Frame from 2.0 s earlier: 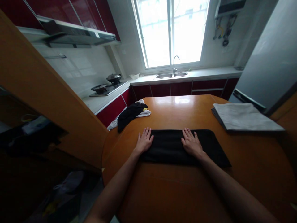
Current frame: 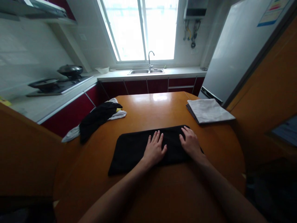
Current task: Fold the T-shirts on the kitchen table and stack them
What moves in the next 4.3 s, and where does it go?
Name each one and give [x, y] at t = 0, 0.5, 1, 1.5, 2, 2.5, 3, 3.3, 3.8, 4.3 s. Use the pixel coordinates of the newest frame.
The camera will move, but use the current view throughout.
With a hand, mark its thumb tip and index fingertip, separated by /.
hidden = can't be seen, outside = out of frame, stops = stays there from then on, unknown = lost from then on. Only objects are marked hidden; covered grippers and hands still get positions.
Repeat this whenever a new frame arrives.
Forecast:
plain black folded T-shirt: [155, 149] [157, 148] [156, 148] [146, 149] [148, 150] [144, 152] [134, 155] [131, 154] [133, 154] [136, 153]
left hand: [166, 146]/[164, 134] [166, 148]/[164, 136] [168, 144]/[165, 133] [167, 139]/[169, 130] [168, 142]/[166, 130] [150, 131]/[147, 117] [122, 150]/[122, 136] [121, 150]/[120, 138] [119, 153]/[121, 140] [136, 145]/[133, 136]
right hand: [181, 135]/[181, 128] [189, 136]/[190, 138] [188, 135]/[186, 129] [166, 146]/[167, 134] [178, 135]/[173, 135] [159, 158]/[165, 138] [161, 166]/[148, 153] [161, 167]/[147, 156] [159, 167]/[147, 159] [152, 152]/[147, 141]

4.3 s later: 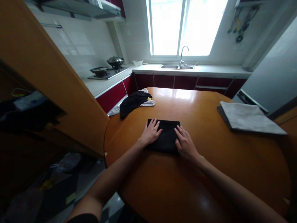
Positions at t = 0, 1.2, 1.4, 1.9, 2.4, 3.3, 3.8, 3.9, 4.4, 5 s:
plain black folded T-shirt: [164, 136] [162, 135] [162, 135] [162, 136] [162, 136] [223, 119] [252, 110] [248, 112] [246, 115] [246, 117]
left hand: [162, 130]/[160, 122] [161, 132]/[159, 122] [158, 129]/[155, 120] [148, 127]/[146, 126] [153, 129]/[149, 128] [207, 111]/[201, 103] [235, 104]/[232, 97] [233, 105]/[230, 99] [236, 107]/[235, 99] [231, 100]/[230, 95]
right hand: [177, 139]/[174, 129] [164, 141]/[167, 131] [165, 141]/[168, 131] [180, 134]/[180, 130] [177, 138]/[179, 138] [241, 123]/[243, 120] [270, 110]/[271, 107] [265, 112]/[267, 109] [253, 107]/[255, 104] [239, 111]/[239, 107]

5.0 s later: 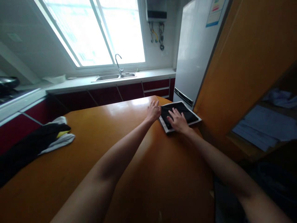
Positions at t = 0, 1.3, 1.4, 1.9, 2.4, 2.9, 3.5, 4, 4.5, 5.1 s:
black T-shirt with yellow and white print: [30, 146] [30, 146] [30, 146] [30, 146] [32, 152] [29, 151] [28, 162] [48, 157] [114, 148] [126, 150]
crumpled white T-shirt: [61, 141] [61, 141] [61, 141] [61, 141] [61, 141] [68, 139] [18, 150] [31, 147] [61, 147] [59, 148]
left hand: [161, 106]/[159, 101] [109, 169]/[109, 157] [109, 169]/[109, 157] [66, 160]/[69, 152] [5, 191]/[10, 181] [9, 165]/[15, 156] [30, 184]/[39, 173] [33, 184]/[38, 178] [34, 183]/[34, 173] [70, 158]/[75, 149]
right hand: [168, 116]/[169, 111] [117, 164]/[121, 152] [118, 164]/[121, 152] [119, 164]/[122, 152] [119, 164]/[123, 152] [119, 164]/[123, 152] [93, 174]/[96, 164] [97, 162]/[102, 151] [155, 150]/[157, 142] [146, 153]/[147, 145]

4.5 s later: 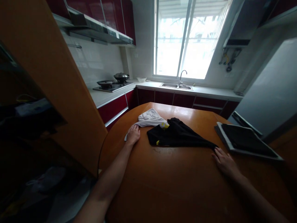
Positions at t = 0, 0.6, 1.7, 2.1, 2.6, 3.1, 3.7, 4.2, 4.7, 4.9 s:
black T-shirt with yellow and white print: [178, 135] [192, 141] [181, 147] [179, 153] [178, 172] [184, 168] [185, 158] [181, 161] [180, 152] [180, 148]
crumpled white T-shirt: [148, 118] [148, 119] [138, 114] stops
left hand: [139, 130]/[139, 126] [154, 127]/[155, 123] [168, 154]/[167, 151] [163, 145]/[166, 142] [160, 150]/[162, 148] [168, 127]/[167, 127] [166, 118]/[163, 118] [164, 122]/[161, 121] [164, 117]/[162, 116] [165, 116]/[164, 114]
right hand: [214, 154]/[214, 150] [209, 152]/[208, 147] [200, 146]/[197, 141] [179, 165]/[178, 156] [192, 181]/[187, 165] [217, 146]/[213, 145] [222, 122]/[220, 126] [202, 130]/[205, 129] [204, 123]/[206, 123] [205, 122]/[206, 123]

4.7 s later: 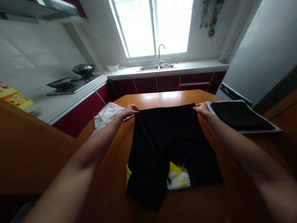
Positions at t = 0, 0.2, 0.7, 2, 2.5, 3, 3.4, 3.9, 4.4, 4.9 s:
black T-shirt with yellow and white print: [169, 149] [169, 142] [169, 138] [171, 178] [170, 172] [171, 182] [172, 196] [172, 184] [172, 184] [172, 189]
left hand: [142, 113]/[139, 111] [144, 110]/[143, 108] [153, 135]/[154, 133] [135, 193]/[135, 176] [108, 176]/[109, 165] outside outside [170, 219]/[178, 194] outside/[182, 215] outside
right hand: [191, 108]/[193, 108] [192, 106]/[193, 106] [189, 123]/[189, 122] [210, 197]/[209, 190] [243, 166]/[241, 168] outside outside [191, 219]/[184, 188] outside/[183, 205] outside

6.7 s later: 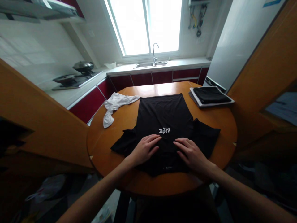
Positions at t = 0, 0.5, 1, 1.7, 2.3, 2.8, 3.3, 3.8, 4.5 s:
left hand: [159, 150]/[162, 141] [140, 134]/[138, 127] [147, 125]/[147, 119] [151, 109]/[149, 105] [151, 100]/[148, 97] [157, 101]/[155, 98] [162, 116]/[162, 110] [163, 121]/[163, 114] [165, 135]/[165, 124]
right hand: [179, 154]/[174, 146] [196, 132]/[200, 124] [194, 127]/[195, 121] [182, 112]/[181, 106] [174, 98]/[177, 95] [170, 97]/[171, 94] [165, 114]/[165, 109] [166, 121]/[166, 114] [166, 133]/[164, 125]

